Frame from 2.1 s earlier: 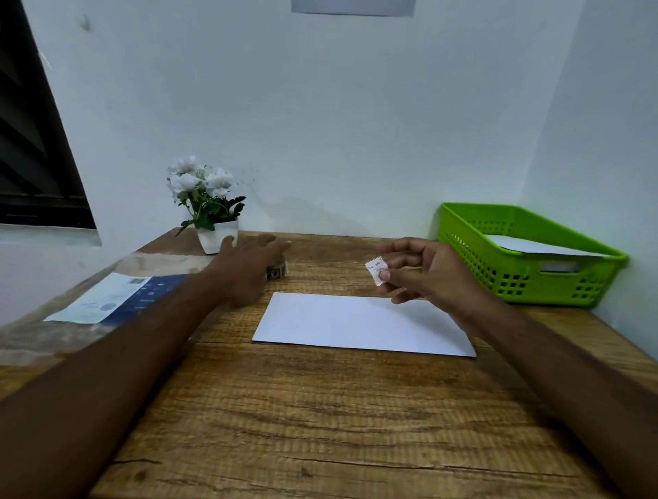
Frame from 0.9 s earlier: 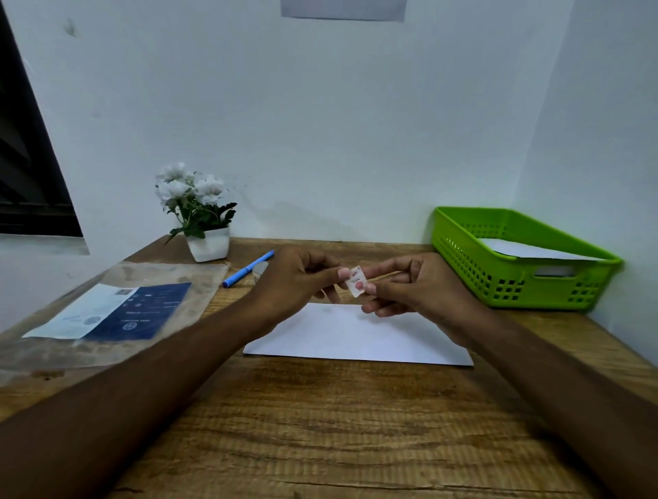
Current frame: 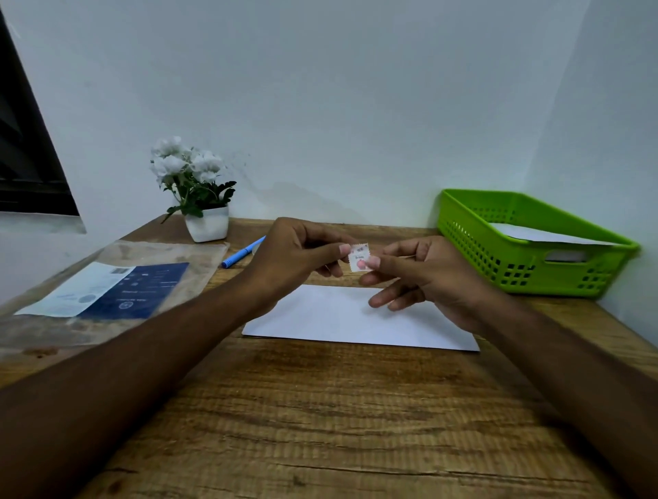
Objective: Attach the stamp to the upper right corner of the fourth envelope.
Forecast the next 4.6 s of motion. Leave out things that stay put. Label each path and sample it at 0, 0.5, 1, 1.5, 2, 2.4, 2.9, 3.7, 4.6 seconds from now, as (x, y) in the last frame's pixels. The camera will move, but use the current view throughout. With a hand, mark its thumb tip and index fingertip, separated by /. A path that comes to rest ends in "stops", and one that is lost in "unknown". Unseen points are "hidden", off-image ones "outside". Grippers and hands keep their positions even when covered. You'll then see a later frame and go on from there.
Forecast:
small postage stamp: (359, 257) (411, 244) (421, 253) (417, 238) (393, 240) (397, 242) stops
white envelope: (360, 318) (360, 318) (365, 316) (321, 327) (320, 325) (322, 326) (323, 326) (320, 326) (317, 321)
left hand: (347, 247)/(356, 238) (391, 306)/(386, 275) (446, 309)/(421, 265) (388, 260)/(380, 269) (379, 244)/(391, 236) (386, 239)/(398, 236) (397, 238)/(399, 233) (390, 241)/(390, 234) (395, 235)/(394, 235)
right hand: (368, 263)/(364, 263) (414, 249)/(419, 250) (423, 256)/(429, 255) (419, 236)/(420, 238) (402, 240)/(403, 243) (401, 242)/(403, 244) (396, 242)/(401, 247) (399, 245)/(402, 247) (396, 245)/(419, 245)

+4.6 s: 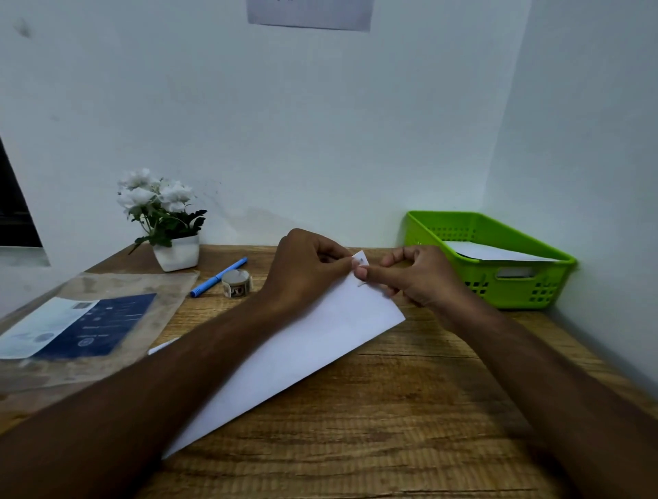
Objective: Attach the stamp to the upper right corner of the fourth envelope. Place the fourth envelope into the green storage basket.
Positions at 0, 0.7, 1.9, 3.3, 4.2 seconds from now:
small postage stamp: (360, 266) (353, 274) (413, 213) (386, 251) (561, 270)
white envelope: (280, 348) (278, 333) (315, 200) (330, 202) (511, 253)
left hand: (355, 260)/(355, 259) (353, 256)/(352, 267) (370, 252)/(365, 254) (330, 233)/(303, 191) (491, 261)/(479, 265)
right hand: (355, 270)/(379, 268) (350, 288)/(349, 287) (402, 225)/(402, 214) (392, 237)/(386, 244) (570, 261)/(564, 266)

